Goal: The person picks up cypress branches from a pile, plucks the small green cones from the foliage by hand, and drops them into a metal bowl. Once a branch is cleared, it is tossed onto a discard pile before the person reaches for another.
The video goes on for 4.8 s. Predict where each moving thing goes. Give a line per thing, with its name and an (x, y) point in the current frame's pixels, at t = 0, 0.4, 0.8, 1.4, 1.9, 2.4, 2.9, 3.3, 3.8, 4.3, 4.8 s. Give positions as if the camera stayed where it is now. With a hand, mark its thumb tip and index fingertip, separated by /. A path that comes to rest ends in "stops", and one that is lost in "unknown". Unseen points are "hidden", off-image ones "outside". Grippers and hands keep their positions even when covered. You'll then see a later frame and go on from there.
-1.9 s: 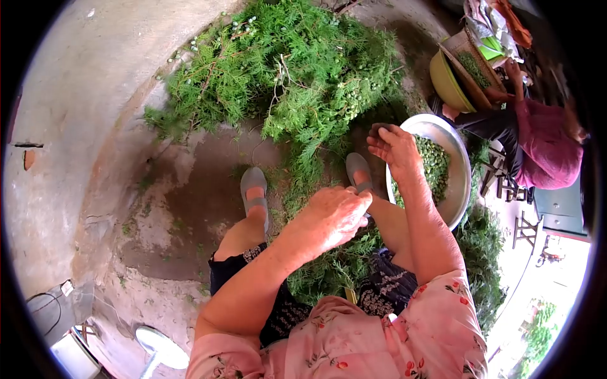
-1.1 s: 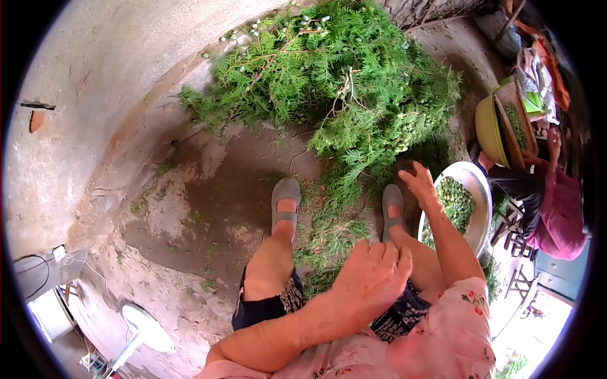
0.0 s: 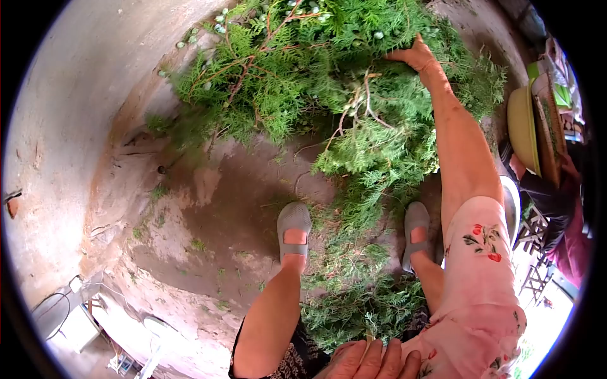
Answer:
forked cypress branch with cones: hidden (466, 93) (466, 93) (466, 93) (439, 117) (423, 132) (357, 197) (350, 181) (330, 170) (330, 170) (340, 168)
bushy cypress branch: (379, 43) (349, 83) (284, 130) (259, 119) stops
left hand: outside/(415, 354) outside/(426, 364) outside/(430, 366) (400, 374)/(419, 350) (407, 361)/(424, 335) (400, 366)/(418, 346) (396, 364)/(411, 347) (396, 361)/(411, 343) (395, 354)/(407, 338) (399, 360)/(413, 346) (394, 373)/(399, 367)
right hand: (383, 55)/(417, 34) (367, 123)/(387, 106) (326, 185)/(350, 133) (446, 106)/(484, 123) (433, 132)/(433, 134) (397, 188)/(416, 174) (396, 241)/(415, 223) (377, 233)/(389, 205) (370, 252)/(373, 244) (320, 213)/(315, 198) (308, 201)/(301, 173)

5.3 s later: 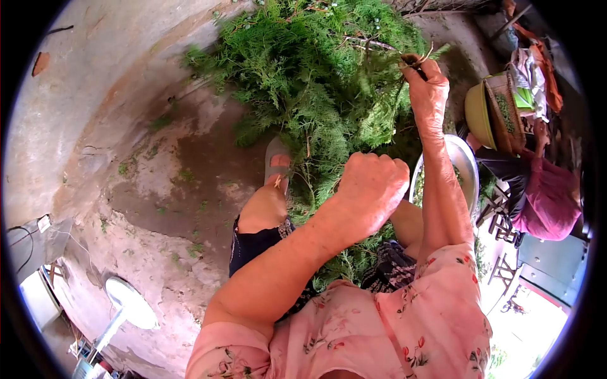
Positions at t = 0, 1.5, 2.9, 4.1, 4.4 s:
forked cypress branch with cones: (384, 99) (460, 223) (392, 283) (403, 280) (397, 278)
left hand: (387, 187)/(390, 177) (465, 240)/(462, 239) (377, 322)/(378, 317) (390, 317)/(384, 311) (385, 314)/(379, 310)
right hand: (394, 71)/(395, 63) (425, 285)/(442, 284) (388, 319)/(403, 317) (452, 289)/(447, 282) (455, 287)/(442, 272)

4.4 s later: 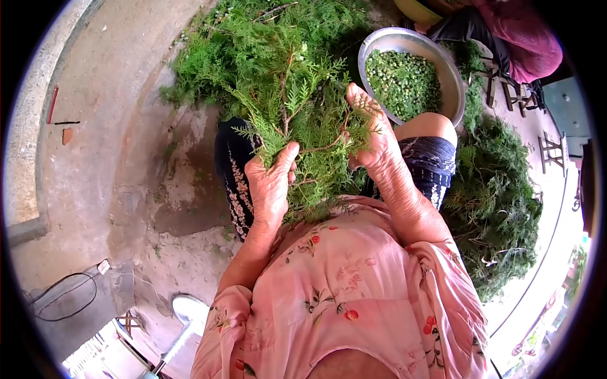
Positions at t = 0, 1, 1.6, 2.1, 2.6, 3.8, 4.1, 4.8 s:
forked cypress branch with cones: (294, 114) (288, 111) (294, 115) (286, 118) (285, 122) (278, 121) (273, 125) (264, 127)
left hand: (294, 145)/(291, 147) (287, 149)/(284, 151) (280, 140)/(281, 144) (275, 133)/(278, 141) (272, 136)/(275, 144) (250, 123)/(255, 135) (246, 124)/(252, 135) (233, 130)/(243, 140)
right hand: (354, 86)/(340, 87) (408, 75)/(405, 82) (464, 75)/(459, 75) (442, 64)/(446, 64) (321, 122)/(327, 128) (327, 100)/(301, 102) (308, 129)/(300, 121) (323, 104)/(299, 120)

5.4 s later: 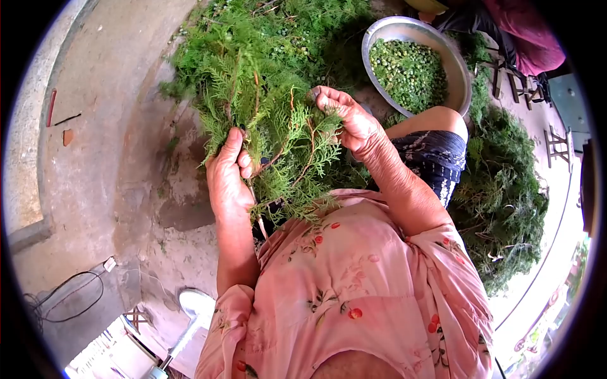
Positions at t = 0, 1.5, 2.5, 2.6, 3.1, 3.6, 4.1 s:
forked cypress branch with cones: (261, 118) (240, 106) (241, 104) (247, 102) (268, 99) (286, 105) (290, 90)
left hand: (232, 128)/(240, 132) (215, 120)/(223, 130) (217, 129)/(234, 127) (219, 135)/(233, 129) (236, 143)/(249, 132) (278, 143)/(278, 150) (281, 151)/(275, 152)
right hand: (320, 97)/(307, 99) (463, 52)/(453, 60) (466, 84)/(474, 80) (463, 60)/(461, 60) (325, 57)/(321, 65) (438, 58)/(428, 58) (367, 55)/(348, 67)

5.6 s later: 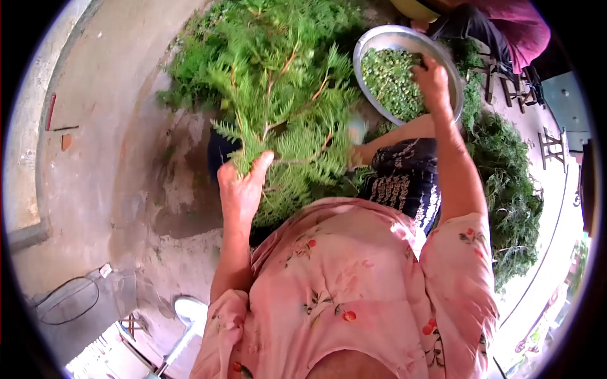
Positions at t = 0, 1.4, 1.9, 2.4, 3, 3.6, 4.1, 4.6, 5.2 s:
forked cypress branch with cones: (275, 109) (221, 125) (233, 114) (207, 107) (190, 104) (248, 86) (251, 94) (258, 133) (276, 136)
left hand: (269, 155)/(264, 158) (212, 131)/(210, 133) (215, 130)/(214, 134) (195, 153)/(197, 149) (180, 159)/(174, 157) (240, 115)/(236, 117) (247, 148)/(240, 141) (247, 185)/(237, 182) (247, 193)/(241, 186)
right hand: (416, 64)/(419, 55) (391, 70)/(388, 67) (415, 115)/(412, 115) (382, 133)/(382, 128) (359, 122)/(362, 119) (423, 97)/(430, 91) (291, 85)/(281, 67) (237, 129)/(247, 110) (410, 35)/(413, 30)

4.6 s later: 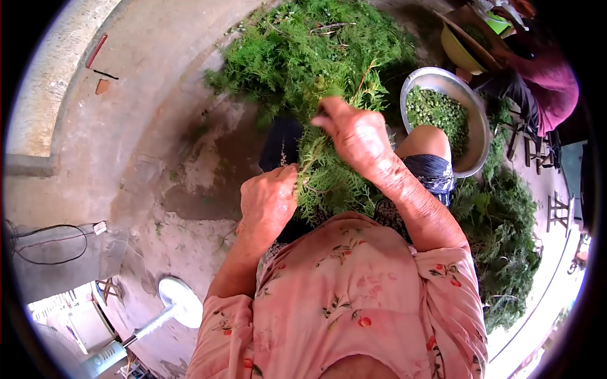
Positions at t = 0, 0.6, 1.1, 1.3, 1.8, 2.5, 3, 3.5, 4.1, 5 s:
forked cypress branch with cones: (332, 133) (345, 141) (324, 144) (316, 149) (310, 152) (305, 152) (309, 152) (317, 157) (320, 160) (312, 165)
left hand: (303, 178)/(294, 173) (304, 185)/(299, 177) (284, 188)/(278, 179) (280, 195)/(272, 179) (264, 144)/(265, 131) (257, 153)/(250, 135) (262, 153)/(253, 135) (283, 156)/(277, 156) (285, 161)/(275, 147) (304, 158)/(311, 145)
right hand: (317, 123)/(329, 110) (466, 86)/(470, 82) (320, 181)/(301, 156) (316, 192)/(297, 174) (305, 197)/(289, 182) (298, 191)/(290, 174) (269, 159)/(273, 146) (289, 151)/(292, 147) (415, 101)/(408, 99) (330, 166)/(326, 157)

